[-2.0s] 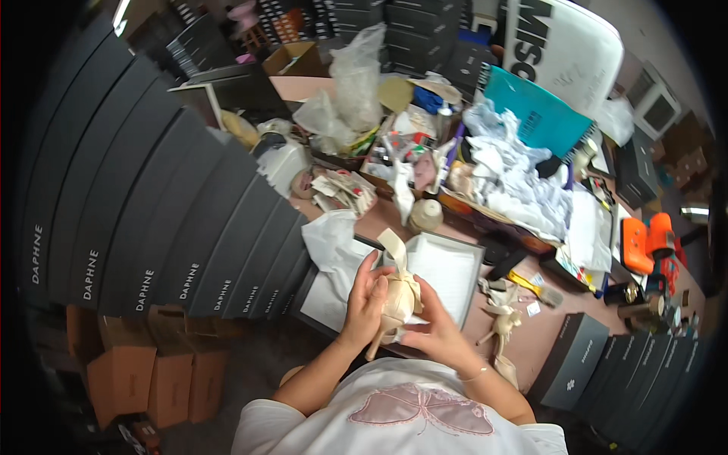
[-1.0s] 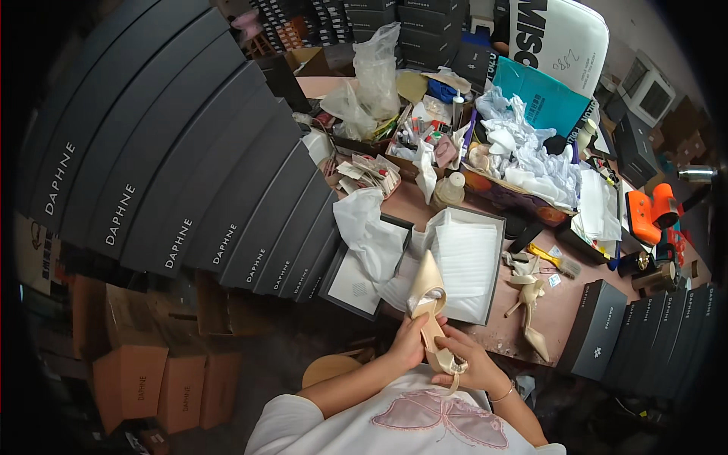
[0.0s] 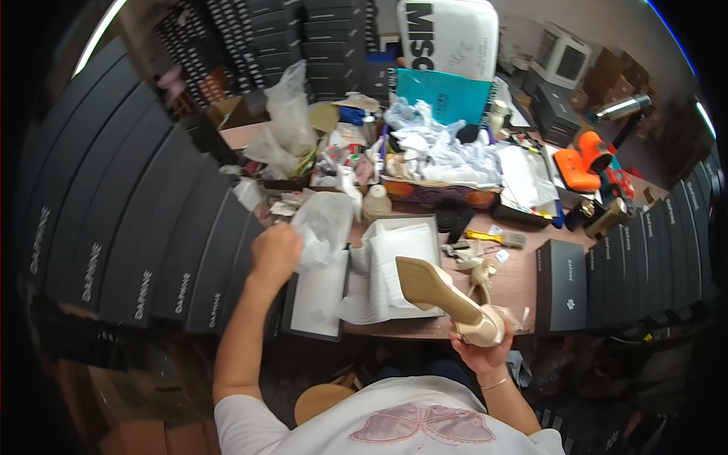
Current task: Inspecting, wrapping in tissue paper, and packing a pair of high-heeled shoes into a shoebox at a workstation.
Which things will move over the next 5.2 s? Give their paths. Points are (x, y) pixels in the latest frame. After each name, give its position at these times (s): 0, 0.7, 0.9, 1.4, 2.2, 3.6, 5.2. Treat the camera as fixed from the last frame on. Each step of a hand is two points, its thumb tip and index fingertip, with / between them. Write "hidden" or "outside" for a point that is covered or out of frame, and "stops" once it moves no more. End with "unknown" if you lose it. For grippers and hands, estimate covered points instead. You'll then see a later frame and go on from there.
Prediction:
cream satin high-heeled shoe: (448, 299) (451, 340) (466, 331) (417, 301) (487, 295) (396, 270) hidden
white translucent shoe bag: (322, 227) (440, 333) (459, 328) (413, 293) (482, 307) (398, 274) hidden
white translucent shoe bag: hidden hidden hidden hidden (405, 269) (343, 234) (393, 260)
left hand: (299, 238)/(292, 241) (472, 395)/(488, 378) (480, 386)/(495, 368) (391, 309)/(391, 297) (408, 298)/(389, 293) (336, 233)/(339, 231) (387, 270)/(384, 257)
right hand: (510, 318)/(473, 307) (468, 353)/(452, 334) (475, 340)/(456, 324) (400, 324)/(401, 291) (491, 307)/(479, 298) (404, 280)/(407, 270) (468, 281)/(479, 267)

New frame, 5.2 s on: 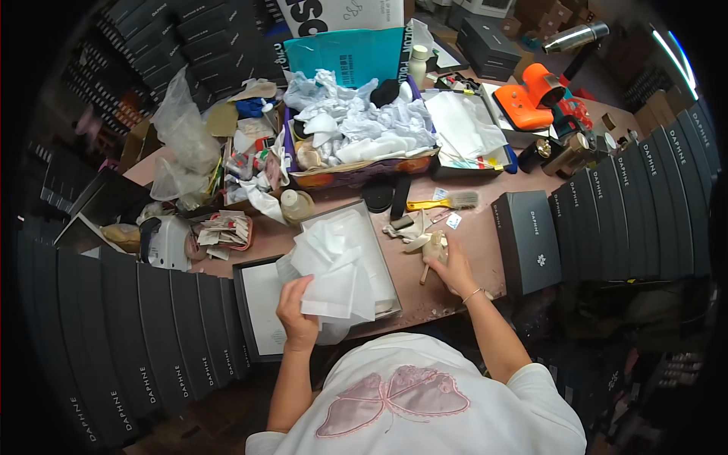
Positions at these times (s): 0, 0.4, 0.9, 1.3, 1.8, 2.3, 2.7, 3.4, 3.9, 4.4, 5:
cream satin high-heeled shoe: (433, 250) (467, 259) (453, 265) (453, 265) (454, 260) (457, 307) (451, 285) (466, 282) hidden hidden hidden
white translucent shoe bag: (330, 271) (401, 252) (405, 261) (368, 281) (418, 263) (445, 239) (441, 258) (495, 266) (444, 245) stops
ribbed white tissue paper: (355, 245) (355, 245) (355, 245) (355, 245) (355, 245) (355, 245) (355, 245) (355, 245) (326, 275) (378, 252) (365, 264)
left hand: (323, 292)/(315, 278) (342, 281)/(343, 270) (332, 288)/(339, 265) (305, 308)/(298, 295) (378, 250)/(386, 238) (422, 253)/(429, 240) (400, 244)/(403, 236) (483, 343)/(492, 331) (354, 335)/(355, 328) (354, 287)/(356, 284) (304, 316)/(281, 303)
right hand: (423, 263)/(433, 243) (459, 269)/(464, 250) (500, 304)/(507, 292) (472, 313)/(507, 295) (454, 297)/(461, 280) (497, 305)/(481, 295) (499, 291)/(471, 285) (453, 294)/(464, 277) (371, 302)/(360, 277) (426, 286)/(424, 289) (351, 301)/(357, 284)

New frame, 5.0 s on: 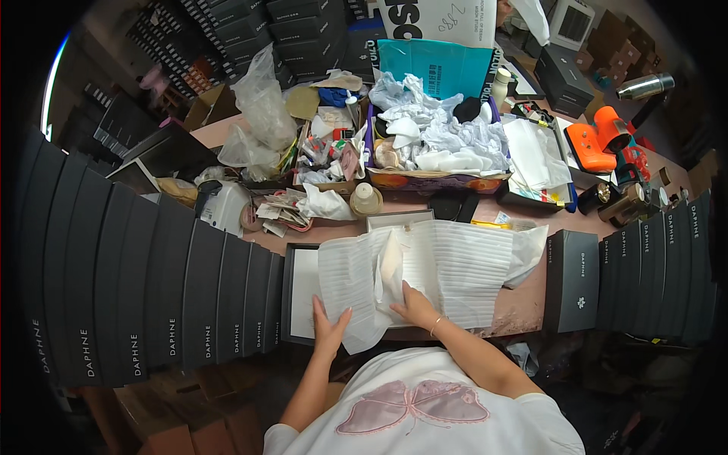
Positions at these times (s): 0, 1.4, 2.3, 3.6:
white translucent shoe bag: (526, 253) (506, 252) (377, 274) (402, 237)
ribbed white tissue paper: (415, 271) (394, 269) (457, 275) (399, 271)
left hand: (348, 310)/(328, 293) (412, 304)/(407, 286) (413, 320)/(413, 301) (330, 332)/(325, 328)
right hand: (394, 304)/(402, 289) (468, 243)/(471, 226) (422, 350)/(408, 357) (391, 332)/(387, 303)

